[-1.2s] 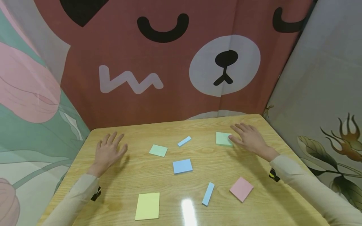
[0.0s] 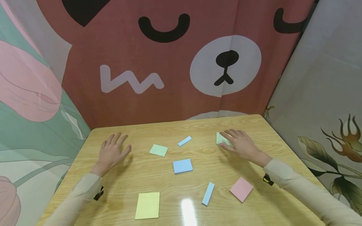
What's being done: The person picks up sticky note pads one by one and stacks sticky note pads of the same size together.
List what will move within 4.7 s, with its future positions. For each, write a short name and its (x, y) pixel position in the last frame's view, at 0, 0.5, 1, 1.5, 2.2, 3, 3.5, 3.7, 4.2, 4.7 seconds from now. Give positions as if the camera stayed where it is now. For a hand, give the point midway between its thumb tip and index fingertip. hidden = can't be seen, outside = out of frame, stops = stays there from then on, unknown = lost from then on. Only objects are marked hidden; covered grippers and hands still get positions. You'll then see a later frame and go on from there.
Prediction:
left hand: (130, 141) (131, 142) (134, 143) (135, 143) (137, 144) (141, 144) (141, 145) unknown
right hand: (222, 139) (219, 141) (216, 144) (213, 146) (210, 148) (205, 151) (203, 153) (202, 153) (200, 156) (197, 158)

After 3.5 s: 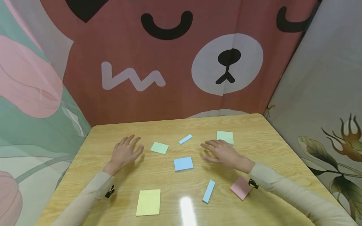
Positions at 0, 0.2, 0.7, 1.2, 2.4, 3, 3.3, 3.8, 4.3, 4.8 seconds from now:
right hand: (204, 151) (203, 152) (201, 154) (198, 156) (190, 164) stops

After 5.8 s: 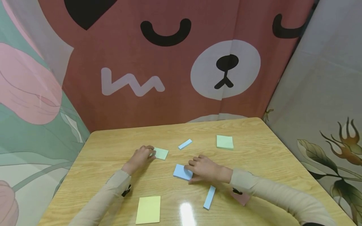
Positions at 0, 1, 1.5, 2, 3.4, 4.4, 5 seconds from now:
right hand: (188, 177) (186, 175) (186, 176) (186, 177) (179, 180) (180, 177) (182, 175)

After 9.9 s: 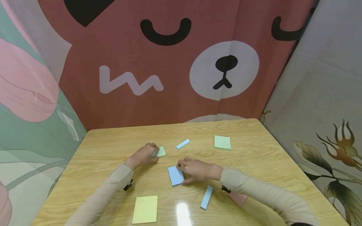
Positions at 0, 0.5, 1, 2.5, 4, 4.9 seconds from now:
small green rectangular sticky note pad: (158, 153) (158, 153) (157, 153) (160, 156) (165, 162) (168, 165)
left hand: (160, 155) (160, 156) (159, 156) (162, 159) (167, 165) (169, 168)

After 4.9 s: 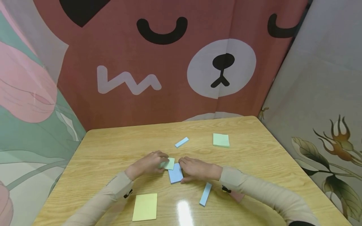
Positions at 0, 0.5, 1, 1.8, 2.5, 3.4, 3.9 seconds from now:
small green rectangular sticky note pad: (167, 163) (170, 165) (171, 166) (171, 165) (172, 167) (174, 169) (175, 171)
left hand: (168, 166) (169, 168) (170, 168) (175, 168) (174, 171) (176, 174) (177, 175)

